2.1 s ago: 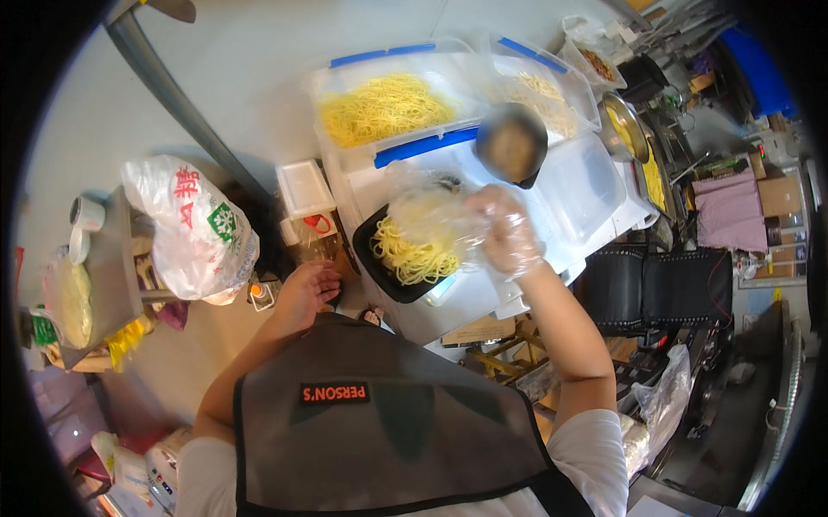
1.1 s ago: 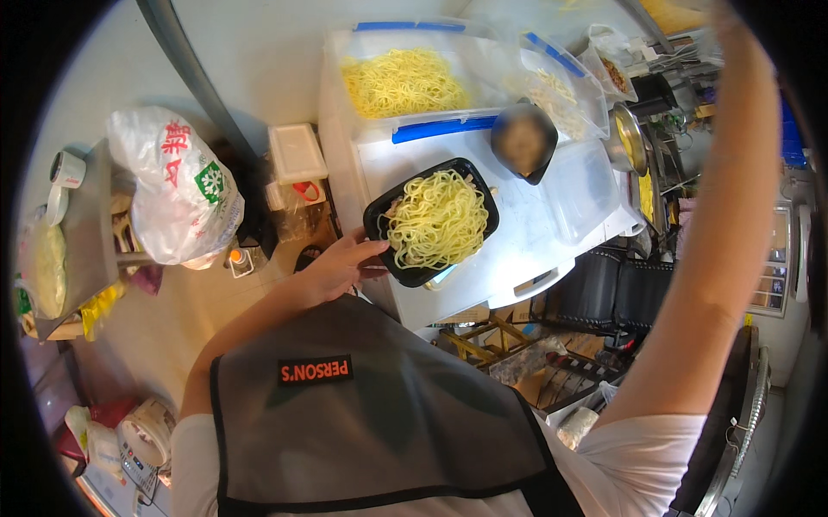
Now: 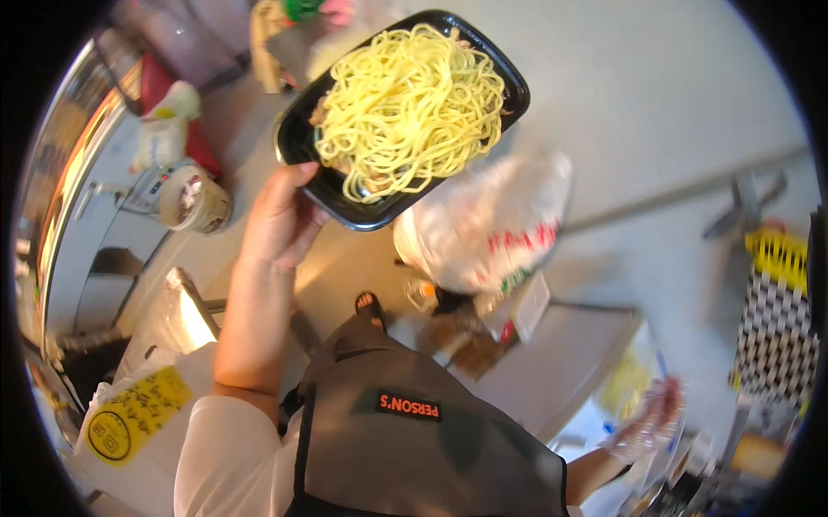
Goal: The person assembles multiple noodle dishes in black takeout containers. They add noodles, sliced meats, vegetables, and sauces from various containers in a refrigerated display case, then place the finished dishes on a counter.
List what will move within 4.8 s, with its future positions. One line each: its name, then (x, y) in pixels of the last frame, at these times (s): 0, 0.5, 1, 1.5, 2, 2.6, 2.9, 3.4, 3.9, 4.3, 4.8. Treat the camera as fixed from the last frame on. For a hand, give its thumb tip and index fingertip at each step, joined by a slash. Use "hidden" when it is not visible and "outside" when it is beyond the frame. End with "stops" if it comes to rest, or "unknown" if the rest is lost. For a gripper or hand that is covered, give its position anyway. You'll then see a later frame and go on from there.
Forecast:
black takeout tray of noodles: (402, 119) (106, 113) (51, 209) (33, 259) hidden hidden (36, 266) (38, 274) stops
left hand: (312, 162)/(336, 150) (129, 170)/(136, 160) (79, 255)/(83, 253) (62, 285)/(65, 285) (44, 304)/(47, 299) (44, 287)/(48, 280) (51, 290)/(55, 285) (51, 299)/(55, 298) stops
right hand: (661, 393)/(677, 380) (376, 82)/(381, 67) (122, 133)/(113, 137) (51, 234)/(48, 239) unknown

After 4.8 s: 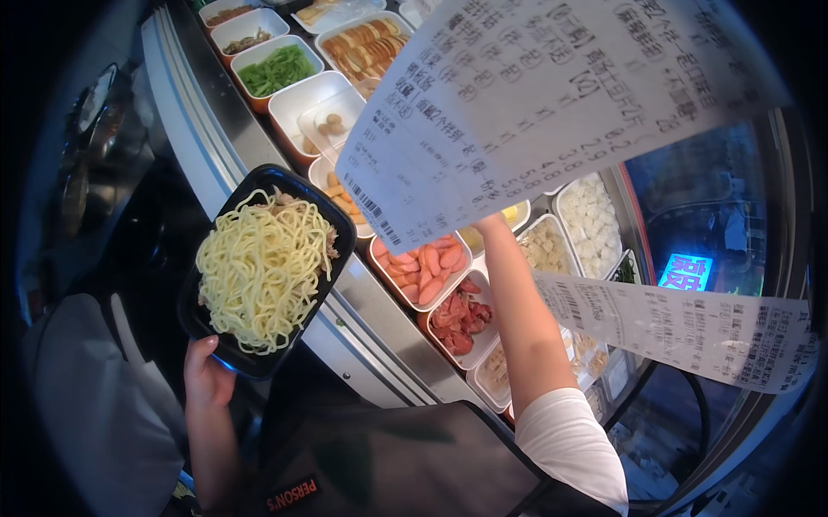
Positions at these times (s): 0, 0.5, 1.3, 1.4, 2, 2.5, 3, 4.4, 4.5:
black takeout tray of noodles: (267, 270) (269, 266) (276, 266) (278, 264) (303, 276) (298, 277) (298, 271) (279, 274) (279, 275)
handful of potato slices: hidden hidden hidden hidden (293, 264) (311, 265) (306, 257) (278, 261) (278, 262)
single potato slice: hidden hidden hidden hidden hidden hidden (353, 224) (311, 204) (311, 205)
left hand: (212, 339)/(215, 299) (212, 336)/(218, 298) (216, 335)/(223, 294) (217, 335)/(223, 293) (253, 330)/(255, 288) (234, 339)/(238, 294) (237, 335)/(244, 291) (218, 325)/(238, 292) (219, 324)/(239, 292)
right hand: (444, 198)/(455, 180) (441, 193)/(456, 181) (454, 180)/(457, 175) (468, 181)/(472, 175) (330, 239)/(303, 215) (438, 199)/(447, 180) (386, 216)/(380, 195) (442, 318)/(445, 307) (440, 318)/(443, 310)

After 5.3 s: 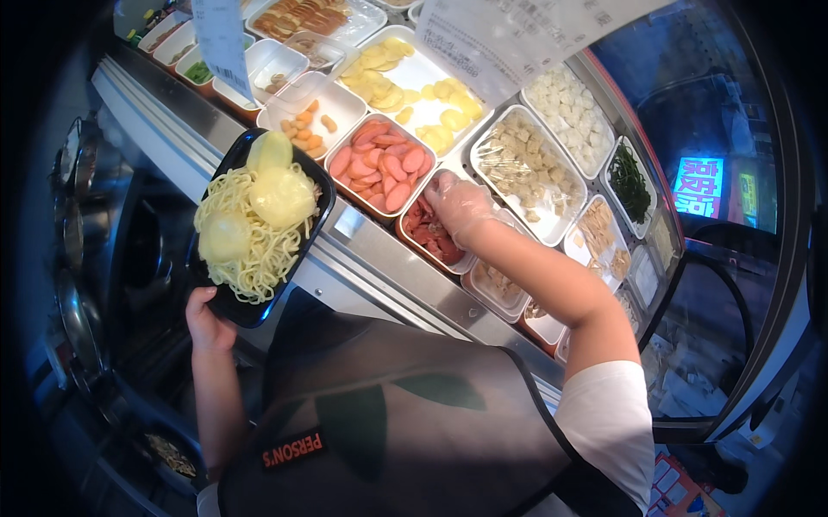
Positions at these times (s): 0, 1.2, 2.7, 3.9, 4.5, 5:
black takeout tray of noodles: (259, 225) (281, 219) (283, 204) (259, 215) (268, 205) (275, 211)
handful of potato slices: (256, 216) (298, 177) (313, 169) (268, 182) (282, 170) (282, 172)
single potato slice: (270, 153) (301, 133) (318, 133) (277, 141) (291, 129) (298, 134)
handful of red sausage slices: (437, 200) (228, 281) (264, 251) (233, 271) (248, 261) (264, 258)
handful of white food pieces: hidden hidden hidden hidden (591, 136) (307, 127)
left hand: (209, 287)/(222, 256) (232, 279)/(243, 265) (225, 257)/(249, 226) (197, 273)/(220, 259) (206, 263)/(221, 256) (221, 267)/(239, 236)
right hand: (448, 204)/(440, 191) (234, 285)/(223, 257) (316, 250)/(301, 212) (570, 132)/(581, 126) (588, 128)/(605, 121) (306, 161)/(288, 104)

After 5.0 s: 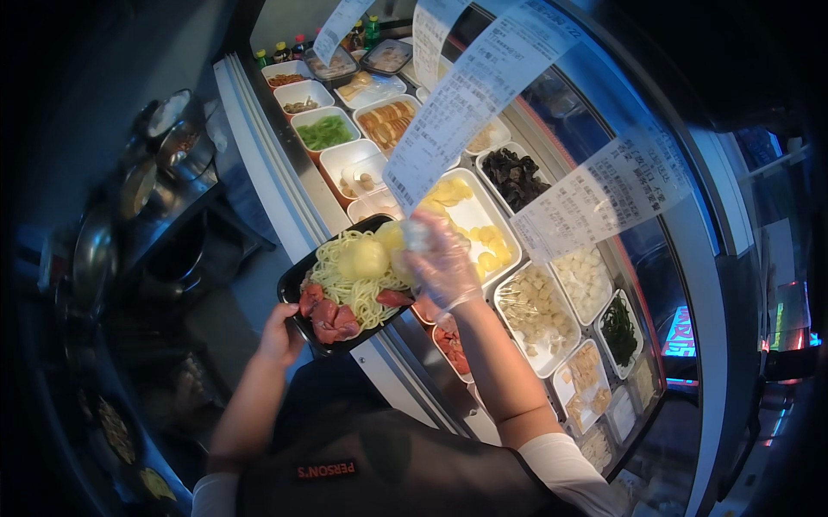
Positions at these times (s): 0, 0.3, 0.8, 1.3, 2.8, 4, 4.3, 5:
handful of potato slices: (369, 258) (363, 261) (362, 275) (361, 284) (368, 280) (351, 277) (353, 279) (360, 282)
handful of red sausage slices: (329, 315) (323, 318) (311, 324) (313, 333) (329, 333) (307, 329) (308, 331) (314, 334)
handful of white food pieces: (417, 235) (382, 229) (376, 248) (374, 253) (389, 244) (360, 242) (360, 243) (369, 245)
round potato slice: hidden hidden hidden (489, 232) (407, 266) (387, 279) (387, 279) (398, 281)
left hand: (292, 305)/(312, 290) (286, 309)/(306, 292) (276, 312)/(293, 306) (275, 322)/(298, 312) (293, 324)/(314, 301) (278, 316)/(297, 307) (279, 311)/(298, 298) (282, 322)/(307, 304)
right hand: (408, 257)/(410, 215) (406, 255)/(397, 219) (456, 264)/(454, 251) (485, 220)/(488, 211) (412, 247)/(410, 222) (451, 293)/(444, 278) (566, 269)/(569, 267) (493, 240)/(498, 235)

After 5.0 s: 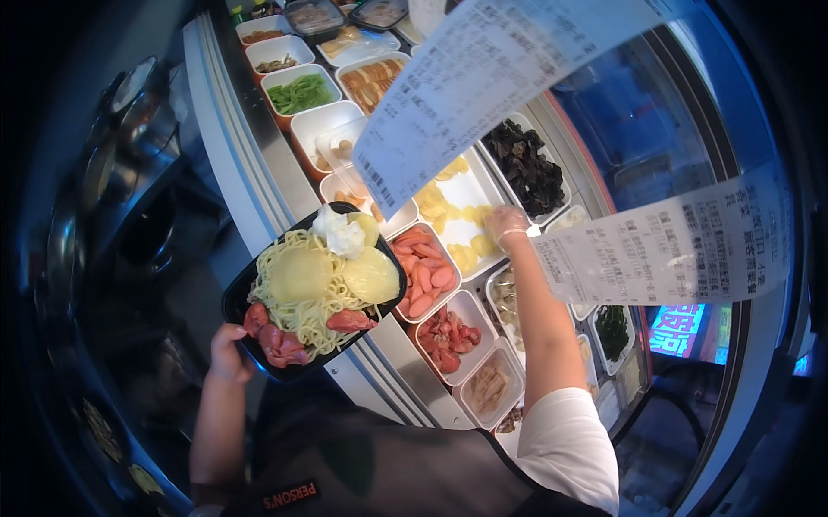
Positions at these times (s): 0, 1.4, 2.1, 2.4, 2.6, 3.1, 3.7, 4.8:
black takeout tray of noodles: (314, 291) (318, 290) (311, 289) (209, 292) (151, 282) (127, 256) (109, 215) (99, 194)
handful of potato slices: (326, 275) (323, 251) (336, 255) (221, 252) (156, 246) (135, 236) (120, 194) (104, 177)
single potato slice: (364, 229) hidden hidden (235, 205) (160, 203) (136, 200) (124, 163) (110, 143)
handful of red sausage slices: (274, 337) (300, 329) (280, 336) (190, 348) (148, 336) (127, 298) (105, 256) (91, 238)
handful of white food pieces: (338, 231) (352, 214) (339, 218) (213, 216) (147, 216) (129, 213) (117, 175) (102, 157)
round potato slice: (371, 275) hidden (372, 260) (260, 248) (181, 233) (149, 218) (133, 177) (122, 156)
small potato slice: (486, 220) (291, 308) (300, 300) (195, 310) (149, 301) (131, 278) (112, 234) (95, 218)
small metal ladle: hidden hidden hidden hidden (108, 128) (102, 137) (102, 106) (84, 101)
left hand: (237, 328)/(266, 301) (262, 327)/(281, 299) (246, 332)/(261, 317) (165, 354)/(184, 314) (130, 348)/(143, 312) (113, 313)/(118, 308) (94, 269)/(100, 258) (80, 256)/(89, 238)
right hand: (489, 220)/(495, 215) (317, 296)/(308, 285) (587, 405)/(524, 289) (480, 363)/(404, 255) (261, 254)/(293, 182) (172, 90)/(177, 95) (179, 91)/(178, 96) (163, 96)/(169, 99)

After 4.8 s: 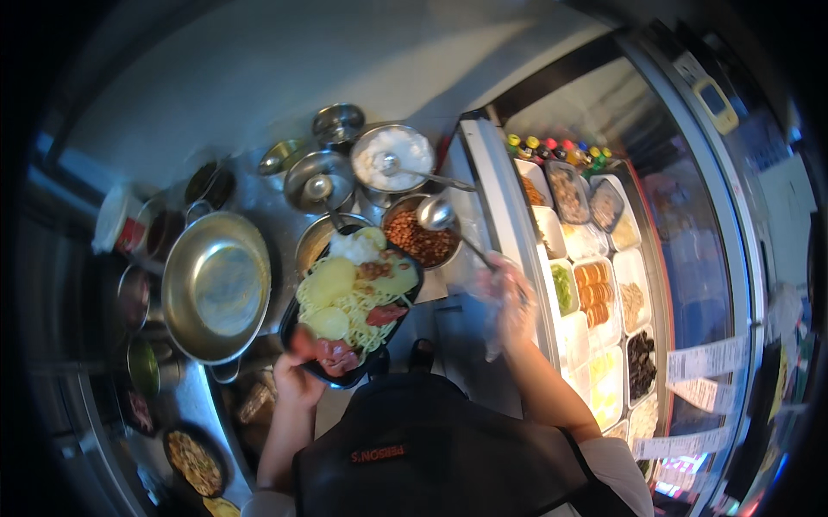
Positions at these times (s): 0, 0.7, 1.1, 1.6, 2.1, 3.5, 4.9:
black takeout tray of noodles: (352, 305) (565, 420) outside (733, 496) (739, 492) (739, 492) hidden
black takeout tray of noodles with toppings: (776, 372) (776, 372) (776, 372) (776, 372) (776, 372) (774, 368) (170, 287)
handful of potato slices: (353, 278) (586, 396) hidden hidden hidden hidden hidden
handful of red sausage slices: (329, 353) (516, 431) outside (728, 507) (734, 503) (734, 503) hidden
handful of white food pieces: (352, 247) (616, 387) hidden hidden hidden hidden hidden
small potato slice: (329, 323) (544, 399) hidden hidden hidden hidden hidden
small metal ladle: (455, 230) hidden hidden hidden hidden hidden (408, 288)
paper order receipt: (706, 358) (706, 358) (706, 358) (706, 358) (725, 346) (616, 471) (441, 456)
left hand: (293, 359)/(309, 341) (502, 394)/(507, 388) outside (735, 502)/(729, 492) (709, 359)/(711, 345) (783, 358)/(763, 343) (179, 325)/(169, 296)
right hand: (507, 272)/(494, 264) (544, 421)/(552, 406) (571, 503)/(576, 489) outside outside/(578, 509) (616, 498)/(613, 477) (473, 477)/(463, 454)

